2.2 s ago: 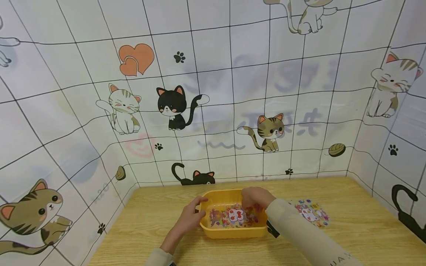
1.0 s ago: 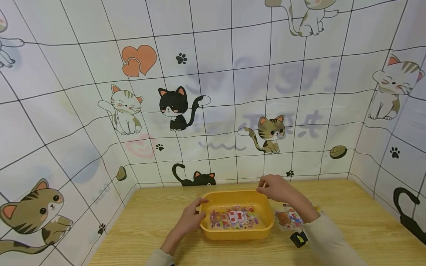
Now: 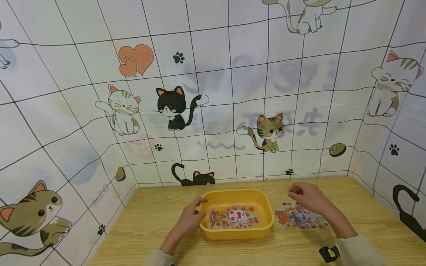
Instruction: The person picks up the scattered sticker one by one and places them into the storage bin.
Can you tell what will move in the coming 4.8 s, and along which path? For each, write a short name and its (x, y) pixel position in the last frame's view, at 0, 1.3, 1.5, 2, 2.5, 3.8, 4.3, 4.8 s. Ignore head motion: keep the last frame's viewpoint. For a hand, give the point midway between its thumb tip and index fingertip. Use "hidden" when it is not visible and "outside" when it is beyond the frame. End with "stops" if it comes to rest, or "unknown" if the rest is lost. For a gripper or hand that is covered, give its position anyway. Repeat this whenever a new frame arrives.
clear sticker sheet with orange bear and white character: (296, 216) (296, 216) (296, 216) (297, 215) (298, 214) (301, 212) (301, 209) (303, 204)
right hand: (291, 195) (320, 209) (320, 210) (320, 211) (321, 211) (324, 209) (324, 201) (326, 196)

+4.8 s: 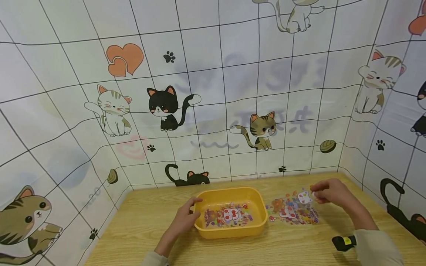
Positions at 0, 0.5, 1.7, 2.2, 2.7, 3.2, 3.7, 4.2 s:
clear sticker sheet with orange bear and white character: (294, 201) (293, 196) (288, 187) (286, 184) (283, 183) (280, 183) (269, 185) (256, 186)
right hand: (317, 191) (317, 188) (312, 180) (310, 177) (307, 176) (303, 176) (291, 178) (277, 176)

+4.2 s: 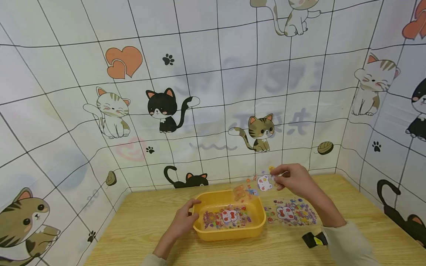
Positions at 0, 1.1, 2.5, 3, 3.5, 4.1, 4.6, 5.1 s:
clear sticker sheet with orange bear and white character: (255, 187) (229, 199) (225, 211) (226, 212) (227, 215) stops
right hand: (275, 178) (241, 185) (238, 196) (246, 197) (248, 203) (246, 206) stops

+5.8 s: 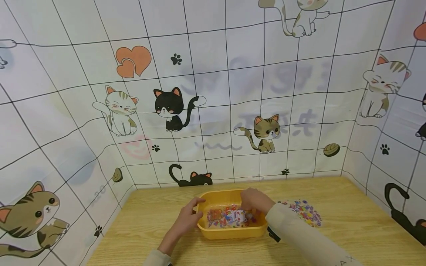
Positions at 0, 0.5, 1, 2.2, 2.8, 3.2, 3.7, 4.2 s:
right hand: (247, 209) (248, 204) (259, 195) (304, 205) (311, 210) (313, 212) stops

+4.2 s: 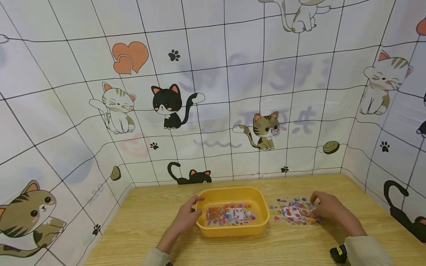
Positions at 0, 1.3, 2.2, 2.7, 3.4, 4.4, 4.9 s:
clear sticker sheet with white character with red bow: (294, 212) (293, 208) (296, 203) (299, 198) (301, 190) (290, 184) (278, 186)
right hand: (314, 209) (318, 204) (320, 195) (323, 190) (328, 185) (316, 179) (303, 180)

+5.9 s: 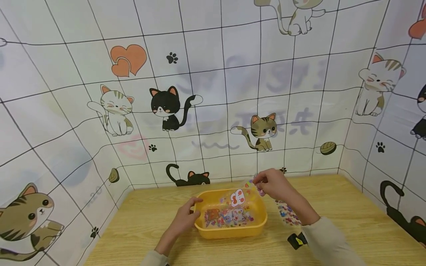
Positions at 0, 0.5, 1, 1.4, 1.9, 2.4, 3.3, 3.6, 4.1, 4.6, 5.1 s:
clear sticker sheet with white character with red bow: (240, 197) (226, 203) (222, 206) (224, 210) (226, 210) (227, 211) (225, 212) (227, 215) stops
right hand: (258, 185) (242, 190) (237, 193) (235, 194) (242, 195) (242, 196) (242, 199) (245, 202) (247, 204) (248, 207) (247, 207)

